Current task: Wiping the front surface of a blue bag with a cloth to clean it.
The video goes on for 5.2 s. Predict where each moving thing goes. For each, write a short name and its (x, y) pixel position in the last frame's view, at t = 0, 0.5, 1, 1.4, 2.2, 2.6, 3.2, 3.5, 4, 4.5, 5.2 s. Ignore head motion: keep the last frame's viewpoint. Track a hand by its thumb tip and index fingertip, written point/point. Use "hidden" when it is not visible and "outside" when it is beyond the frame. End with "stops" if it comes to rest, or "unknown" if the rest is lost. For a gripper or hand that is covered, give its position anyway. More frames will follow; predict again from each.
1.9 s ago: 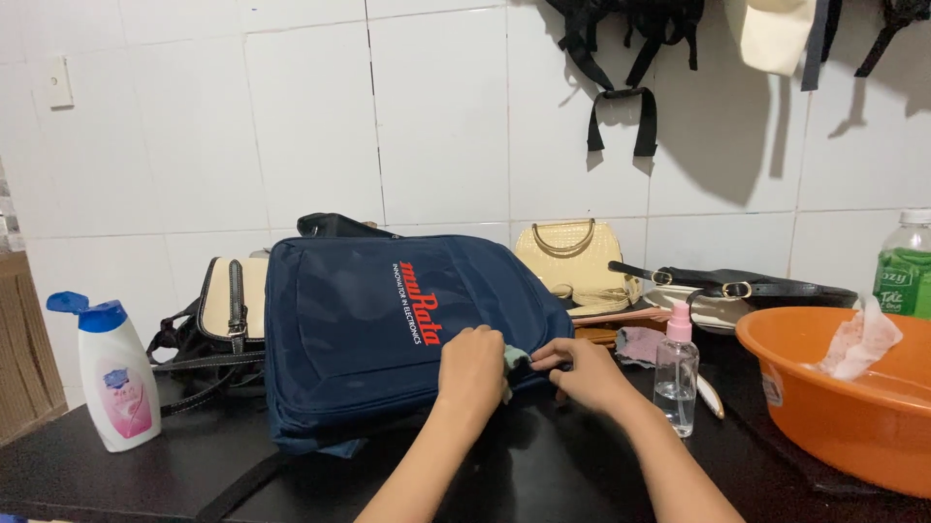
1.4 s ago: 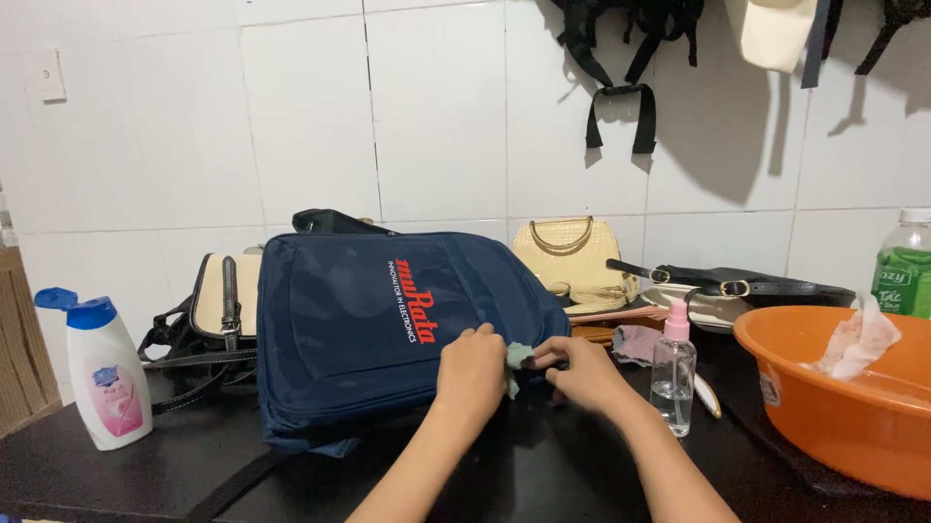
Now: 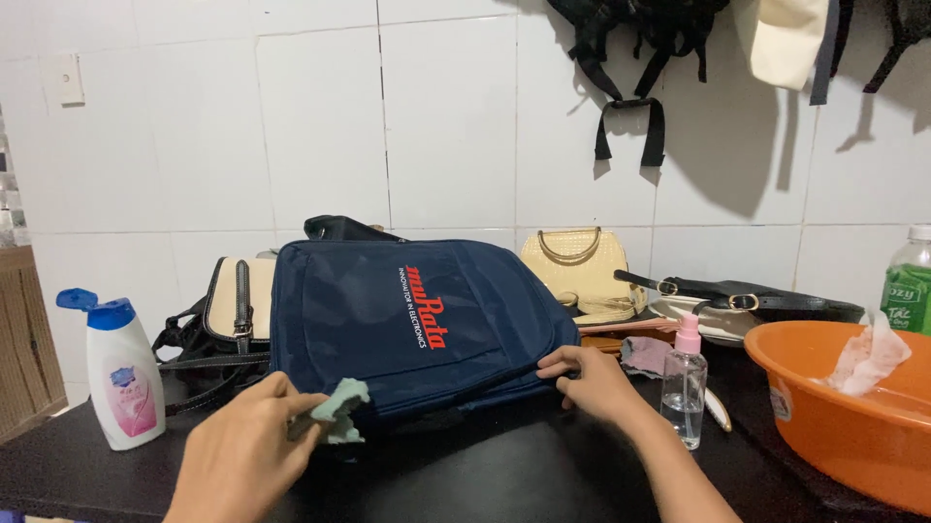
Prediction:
small green cloth: (339, 410) (314, 378) (321, 392) (356, 419) (459, 395) (491, 383) (500, 359) (436, 306) (439, 316) (470, 312) (410, 345)
left hand: (320, 427)/(329, 405) (294, 399)/(293, 396) (314, 407)/(299, 417) (336, 442)/(340, 428) (422, 405)/(432, 413) (450, 401)/(464, 402) (475, 361)/(484, 344) (412, 300)/(429, 298) (434, 324)/(423, 323) (460, 322)/(456, 315) (386, 353)/(392, 346)
right hand: (568, 385)/(540, 370) (566, 382)/(541, 370) (569, 384)/(541, 371) (567, 384)/(540, 371) (569, 384)/(541, 371) (567, 385)/(539, 370) (536, 348)/(527, 340) (544, 366)/(535, 352) (548, 380)/(531, 359) stops

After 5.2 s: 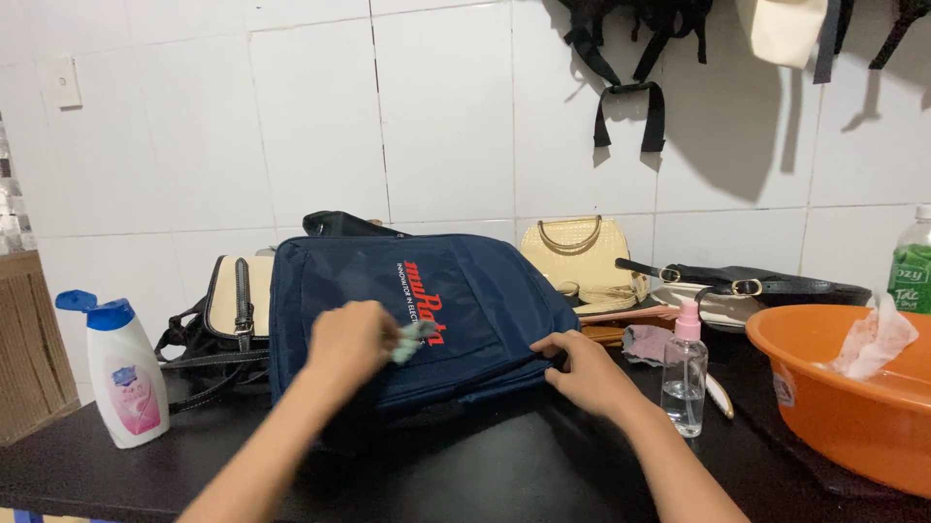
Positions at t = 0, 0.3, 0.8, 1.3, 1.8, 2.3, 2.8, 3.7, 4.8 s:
small green cloth: (409, 340) (336, 315) (417, 319) (473, 326) (477, 367) (372, 393) (328, 338) (459, 319) (349, 304)
left hand: (385, 349)/(391, 342) (310, 329)/(320, 320) (400, 333)/(399, 326) (452, 342)/(452, 332) (463, 373)/(462, 368) (361, 399)/(364, 391) (318, 346)/(315, 344) (443, 325)/(436, 317) (328, 320)/(335, 307)

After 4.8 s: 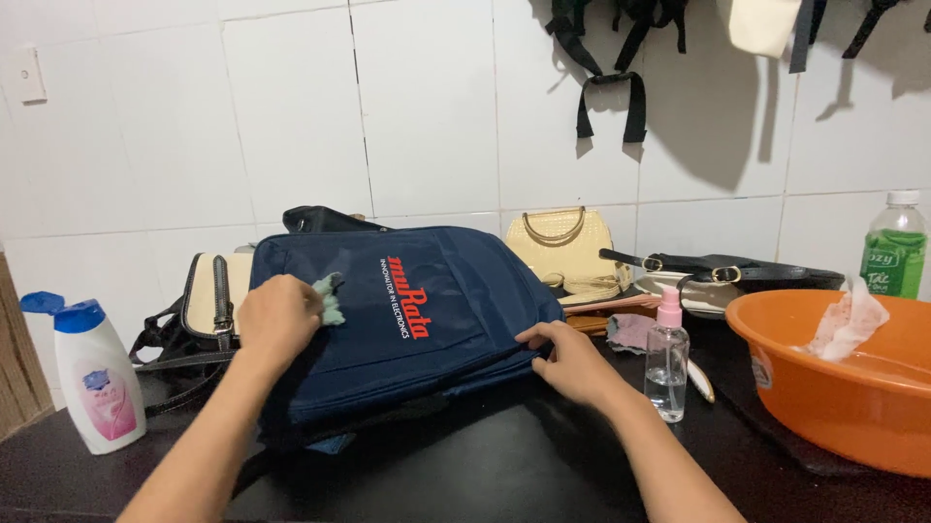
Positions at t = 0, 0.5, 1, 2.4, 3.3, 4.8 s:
small green cloth: (329, 299) (424, 305) (459, 325) (362, 306) (328, 319) (423, 355)
left hand: (308, 316)/(315, 303) (406, 324)/(401, 306) (440, 337)/(441, 335) (338, 318)/(346, 315) (303, 331)/(312, 331) (402, 366)/(413, 363)

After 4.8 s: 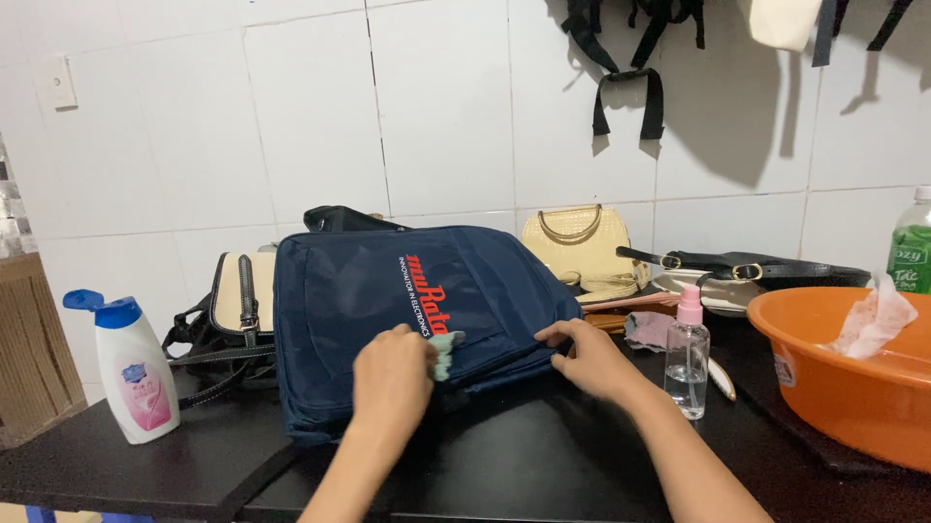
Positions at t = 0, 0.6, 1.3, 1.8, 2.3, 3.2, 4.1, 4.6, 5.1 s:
small green cloth: (441, 353) (505, 334) (482, 335) (366, 364) (347, 404) (470, 364) (505, 341) (472, 381) (368, 409)
left hand: (420, 364)/(431, 361) (478, 340)/(482, 338) (456, 350)/(460, 336) (351, 371)/(353, 358) (318, 419)/(334, 397) (451, 381)/(460, 383) (492, 359)/(500, 361) (449, 391)/(461, 381) (356, 416)/(359, 393)

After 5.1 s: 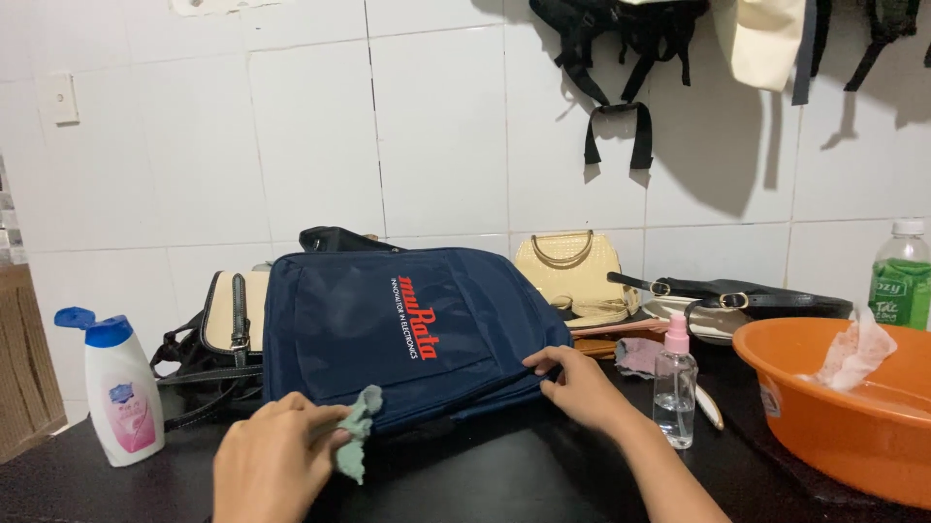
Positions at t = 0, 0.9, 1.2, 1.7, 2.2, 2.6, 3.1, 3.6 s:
small green cloth: (356, 430) (337, 370) (341, 366) (349, 369) (458, 379) (479, 385) (476, 396) (538, 367)
left hand: (344, 437)/(348, 413) (316, 380)/(323, 369) (311, 381)/(328, 375) (334, 400)/(356, 390) (446, 408)/(454, 417) (466, 397)/(479, 364) (436, 413)/(436, 394) (424, 410)/(417, 380)
right hand: (546, 383)/(523, 367) (547, 381)/(523, 366) (549, 382)/(524, 366) (549, 380)/(525, 366) (546, 381)/(525, 368) (493, 376)/(489, 360) (483, 398)/(486, 384) (554, 369)/(561, 362)

